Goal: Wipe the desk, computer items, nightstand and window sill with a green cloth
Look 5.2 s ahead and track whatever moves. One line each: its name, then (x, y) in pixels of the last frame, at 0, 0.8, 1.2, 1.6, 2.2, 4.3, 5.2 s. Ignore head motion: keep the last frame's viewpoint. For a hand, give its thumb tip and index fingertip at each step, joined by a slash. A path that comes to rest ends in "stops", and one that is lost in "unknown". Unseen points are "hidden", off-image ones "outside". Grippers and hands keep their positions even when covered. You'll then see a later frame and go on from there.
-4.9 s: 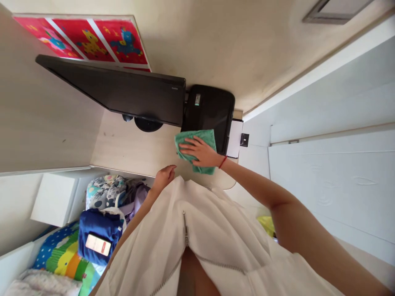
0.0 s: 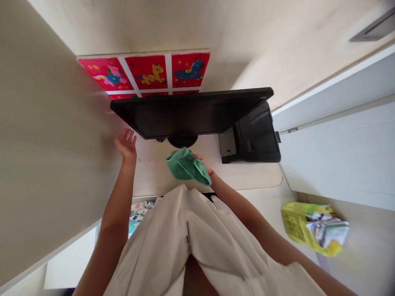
green cloth: (187, 166) (236, 176) (268, 172) (271, 177) (215, 167) (198, 147) (192, 147)
left hand: (113, 134)/(127, 131) (187, 164)/(186, 166) (210, 172)/(208, 175) (236, 160)/(234, 159) (228, 183)/(225, 176) (240, 153)/(235, 144) (223, 150)/(225, 147)
right hand: (200, 161)/(201, 166) (232, 180)/(226, 170) (261, 170)/(259, 162) (265, 176)/(270, 167) (208, 169)/(208, 159) (186, 143)/(189, 142) (186, 148)/(182, 141)

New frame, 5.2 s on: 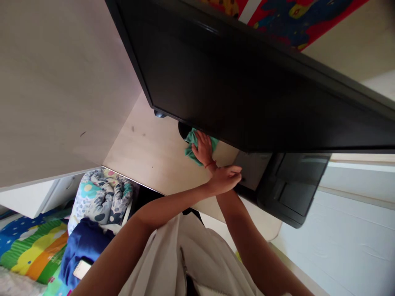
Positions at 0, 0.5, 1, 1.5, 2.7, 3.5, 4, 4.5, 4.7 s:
green cloth: (201, 146) (210, 146) (179, 132) (176, 154) hidden hidden (216, 171) (143, 161) (123, 158)
black wired mouse: (160, 113) (160, 113) (160, 113) (163, 118) (131, 88) (125, 88) (134, 105) (133, 113) (140, 116)
left hand: (240, 175)/(244, 173) (160, 127)/(159, 121) (117, 61)/(152, 52) (168, 117)/(152, 98) (139, 101)/(115, 76) (131, 108)/(98, 77) (139, 122)/(115, 96) (136, 127)/(118, 106) (142, 128)/(128, 110)
right hand: (192, 144)/(193, 133) (206, 137)/(213, 133) (170, 122)/(173, 120) (164, 157)/(167, 143) unknown

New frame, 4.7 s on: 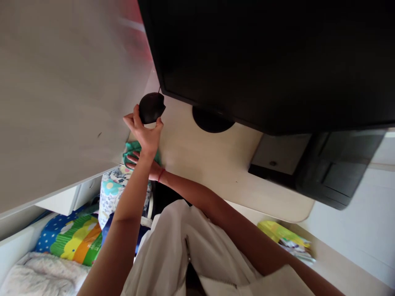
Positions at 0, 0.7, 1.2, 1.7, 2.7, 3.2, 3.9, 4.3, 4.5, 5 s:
green cloth: (139, 155) (303, 225) (186, 132) (158, 126) (159, 125) (158, 131) (181, 141) (143, 152) (158, 144) (223, 177)
black wired mouse: (151, 108) (155, 116) (157, 119) (158, 114) (153, 129) (156, 120) (155, 90) stops
left hand: (155, 121)/(138, 102) (160, 128)/(146, 115) (162, 129)/(138, 116) (149, 129)/(132, 119) (134, 136)/(150, 137) (140, 133)/(154, 134) (130, 111)/(152, 110) (144, 170)/(158, 171) (160, 165)/(171, 167) (217, 192)/(221, 211)
right hand: (130, 170)/(124, 163) (286, 219)/(281, 208) (197, 137)/(183, 132) (160, 141)/(146, 130) (163, 126)/(152, 116) (156, 141)/(151, 143) (164, 145)/(170, 130) (134, 162)/(126, 149) (156, 158)/(145, 148) (208, 176)/(214, 164)

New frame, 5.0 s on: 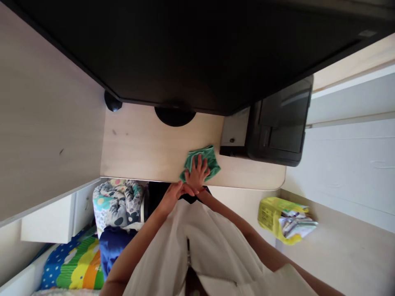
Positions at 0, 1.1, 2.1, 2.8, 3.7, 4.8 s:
green cloth: (201, 165) (257, 174) (166, 159) (187, 167) (238, 175) (150, 186)
left hand: (182, 178)/(191, 195) (229, 198)/(229, 212) (178, 219)/(184, 229) (169, 202)/(177, 204) (168, 191)/(172, 185) (168, 198)/(166, 196)
right hand: (187, 168)/(191, 155) (251, 180)/(249, 167) (153, 175)/(154, 159) (182, 185)/(175, 176) (222, 180)/(226, 168) (156, 195)/(144, 191)

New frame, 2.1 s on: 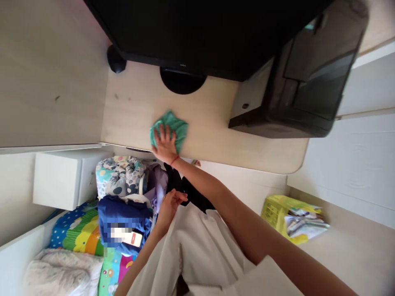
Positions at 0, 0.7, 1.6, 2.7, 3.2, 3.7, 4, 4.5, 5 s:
green cloth: (169, 132) (190, 142) (247, 154) (150, 161) (226, 191) (212, 188) (203, 186) (146, 173) (163, 176)
wooden sliding keyboard tray: hidden hidden (158, 164) (155, 168) (152, 170) (151, 169) (151, 169) (154, 172) (154, 172)
left hand: (175, 188)/(180, 199) (169, 177)/(177, 178) (168, 169)/(173, 164) (168, 175)/(166, 174) (141, 179)/(136, 175) (148, 182)/(150, 182) (145, 191)/(151, 192) (143, 195)/(149, 196) (143, 194)/(149, 194)
right hand: (153, 146)/(156, 130) (183, 160)/(177, 150) (227, 160)/(234, 148) (156, 171)/(144, 166) (223, 184)/(219, 182) unknown

